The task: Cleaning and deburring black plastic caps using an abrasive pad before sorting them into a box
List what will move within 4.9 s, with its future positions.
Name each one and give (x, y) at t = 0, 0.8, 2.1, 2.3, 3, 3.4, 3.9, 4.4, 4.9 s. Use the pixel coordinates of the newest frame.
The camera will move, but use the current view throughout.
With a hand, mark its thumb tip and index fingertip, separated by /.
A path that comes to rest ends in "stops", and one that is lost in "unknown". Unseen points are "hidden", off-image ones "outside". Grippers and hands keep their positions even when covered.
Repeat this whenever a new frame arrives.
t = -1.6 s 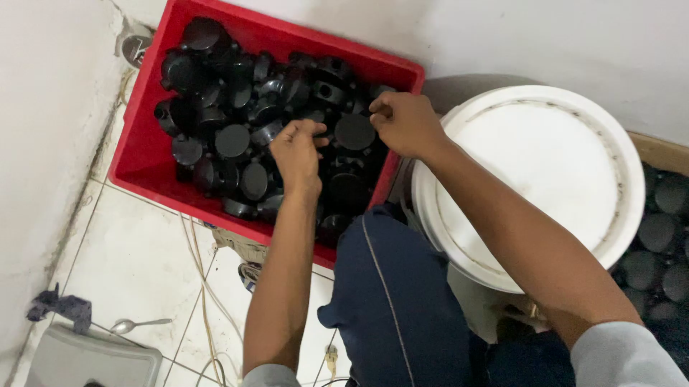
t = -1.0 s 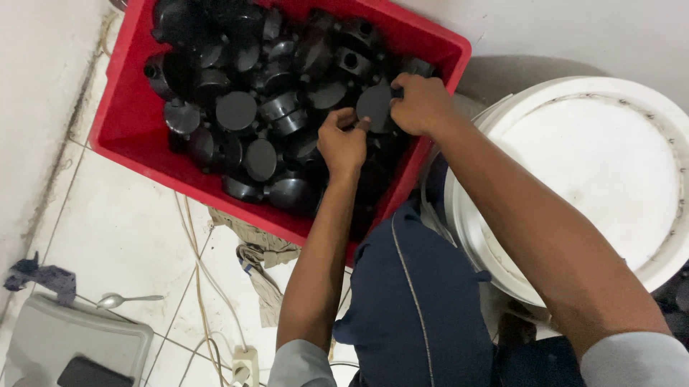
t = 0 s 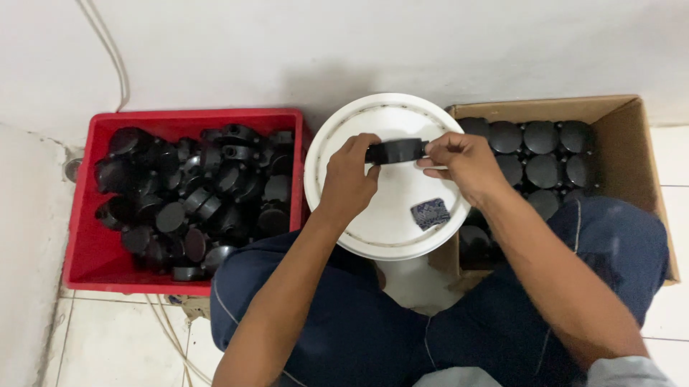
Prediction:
round black plastic cap: (396, 152) (406, 172) (397, 174) (402, 170) (403, 171) (404, 171) (403, 171) (398, 172) (409, 171)
small blue-gray abrasive pad: (430, 214) (433, 213) (403, 156) (381, 177) (409, 185) (398, 169) (393, 170) (396, 150) (455, 171)
left hand: (373, 168)/(378, 142) (398, 209)/(383, 144) (411, 202)/(363, 144) (405, 196)/(357, 145) (411, 199)/(356, 141) (410, 197)/(357, 143) (408, 198)/(360, 145) (411, 199)/(362, 143) (417, 186)/(387, 158)
right hand: (428, 150)/(425, 152) (443, 226)/(437, 214) (414, 164)/(403, 156) (397, 188)/(383, 183) (419, 202)/(402, 196) (406, 186)/(389, 181) (401, 183)/(386, 178) (405, 175)/(387, 158) (469, 177)/(460, 164)

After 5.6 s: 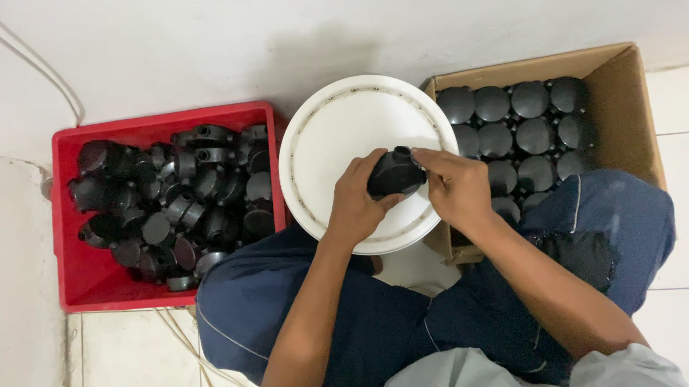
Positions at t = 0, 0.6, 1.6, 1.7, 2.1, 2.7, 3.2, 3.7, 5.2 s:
round black plastic cap: (395, 174) (398, 176) (391, 176) (393, 175) (392, 168) (396, 170) (393, 170) (393, 171) (392, 155)
small blue-gray abrasive pad: (419, 163) (424, 167) (401, 157) (395, 154) (431, 171) (409, 165) (382, 168) (376, 162) (420, 168)
left hand: (402, 197)/(384, 150) (402, 197)/(390, 154) (407, 193)/(391, 159) (405, 192)/(393, 159) (392, 180)/(383, 156) (413, 211)/(375, 146) (402, 209)/(348, 135) (396, 209)/(348, 134) (409, 183)/(371, 139)
right hand: (430, 163)/(411, 158) (435, 172)/(420, 160) (420, 173)/(400, 165) (418, 162)/(395, 155) (452, 177)/(430, 171) (422, 176)/(406, 170) (389, 186)/(376, 181) (392, 182)/(375, 174) (434, 178)/(422, 167)

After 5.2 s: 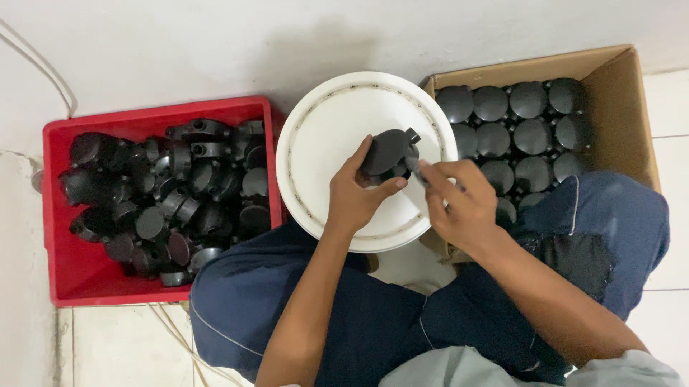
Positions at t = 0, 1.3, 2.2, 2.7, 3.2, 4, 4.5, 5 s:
round black plastic cap: (389, 155) (384, 152) (400, 167) (397, 164) (405, 169) (396, 158) (397, 162) (396, 164)
small blue-gray abrasive pad: (417, 169) (457, 146) (447, 178) (424, 166) (444, 165) (437, 140) (415, 160) (406, 178)
left hand: (406, 183)/(368, 139) (378, 167)/(357, 129) (382, 183)/(391, 159) (384, 174)/(401, 162) (396, 178)/(395, 150) (406, 197)/(367, 128) (400, 199)/(363, 128) (394, 202)/(352, 130)
right hand: (431, 179)/(419, 167) (467, 148)/(460, 131) (443, 167)/(436, 161) (437, 169)/(419, 159) (453, 160)/(445, 152) (433, 139)/(430, 129) (422, 172)/(408, 166) (414, 199)/(399, 189)

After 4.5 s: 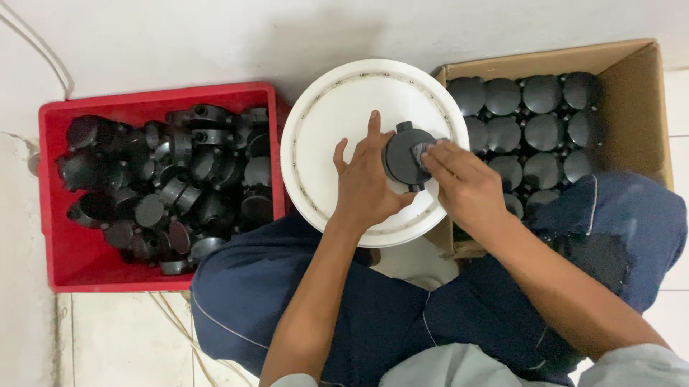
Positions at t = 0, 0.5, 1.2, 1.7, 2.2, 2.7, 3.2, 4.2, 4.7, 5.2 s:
round black plastic cap: (410, 156) (407, 158) (397, 155) (402, 150) (565, 170) (498, 191) (505, 189) (495, 181) (493, 177) (488, 176)
small blue-gray abrasive pad: (426, 154) (417, 172) (424, 175) stops
left hand: (411, 194)/(377, 119) (405, 197)/(365, 120) (401, 190)/(368, 122) (402, 166)/(377, 131) (522, 148)/(514, 171) (465, 188)/(478, 203) (477, 189)/(463, 191) (476, 192)/(460, 185) (495, 216)/(468, 201) (496, 205)/(470, 194)
right hand: (437, 166)/(422, 160) (427, 195)/(412, 184) (433, 194)/(419, 186) (447, 187)/(449, 164) (556, 175)/(576, 144) (501, 185)/(506, 172) (507, 193)/(518, 174) (495, 187)/(512, 173) (494, 180)/(504, 176) (493, 181)/(498, 169)

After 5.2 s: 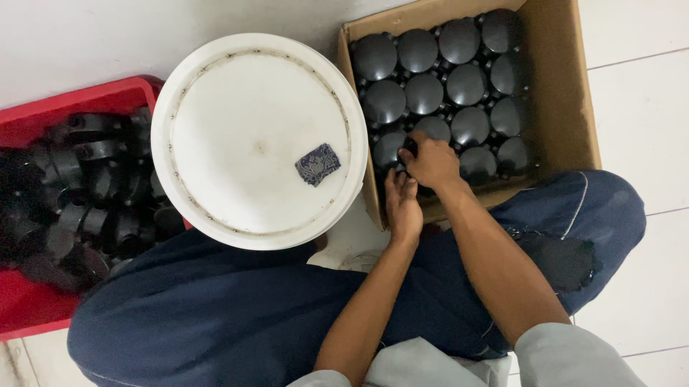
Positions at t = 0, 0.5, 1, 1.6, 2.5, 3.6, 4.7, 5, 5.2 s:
round black plastic cap: (393, 151) (390, 145) (391, 145) (346, 180) hidden hidden hidden hidden hidden
round black plastic cap: (158, 183) (158, 183) (158, 183) (158, 183) (135, 188) (84, 187) (265, 137) (268, 134) (273, 141)
small blue-gray abrasive pad: (318, 164) (318, 164) (318, 164) (318, 164) (318, 164) (318, 164) (305, 171) (307, 168) (323, 154)
left hand: (411, 178)/(390, 168) (410, 170)/(391, 157) (406, 174)/(392, 160) (285, 158)/(303, 123) (75, 243)/(92, 233) (49, 205)/(19, 187) (264, 176)/(245, 139) (268, 174)/(225, 114) (276, 180)/(232, 122)
right hand: (406, 152)/(413, 136) (405, 148)/(411, 131) (409, 156)/(416, 138) (437, 101)/(431, 80) (107, 212)/(103, 196) (43, 185)/(44, 165) (300, 176)/(290, 167) (303, 181)/(293, 180) (322, 164)/(306, 156)

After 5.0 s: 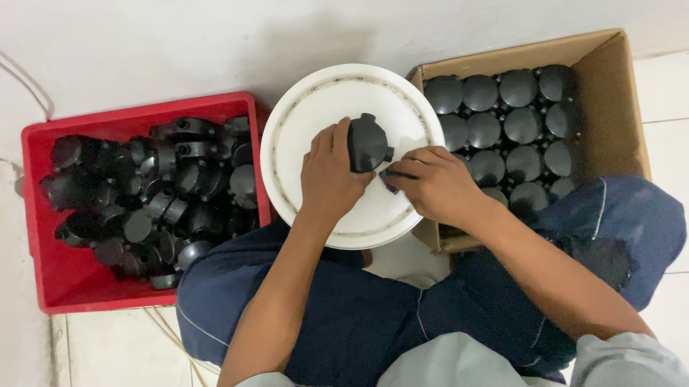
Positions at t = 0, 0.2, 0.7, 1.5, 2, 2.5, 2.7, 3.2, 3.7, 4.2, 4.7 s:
round black plastic cap: (366, 144) (370, 151) (361, 159) (365, 151) (366, 151) (368, 151) (369, 151) (368, 153) (374, 150) (388, 156) (378, 154)
small blue-gray abrasive pad: (392, 178) (410, 167) (362, 134) (385, 164) (389, 163) (384, 165) (385, 124) (384, 127) (413, 147) (384, 160) (385, 160)
left hand: (371, 175)/(346, 121) (377, 182)/(351, 128) (383, 188)/(329, 133) (381, 183)/(324, 132) (383, 181)/(323, 130) (383, 181)/(323, 129) (385, 182)/(327, 127) (383, 182)/(326, 129) (391, 178)/(362, 129) (356, 147)/(363, 186) (392, 187)/(339, 128)
right hand: (402, 184)/(393, 183) (423, 171)/(411, 162) (371, 145)/(358, 140) (395, 179)/(378, 169) (398, 178)/(383, 170) (393, 182)/(376, 173) (400, 133)/(378, 129) (396, 142)/(380, 131) (433, 158)/(412, 149) (401, 167)/(380, 158) (395, 179)/(375, 169)

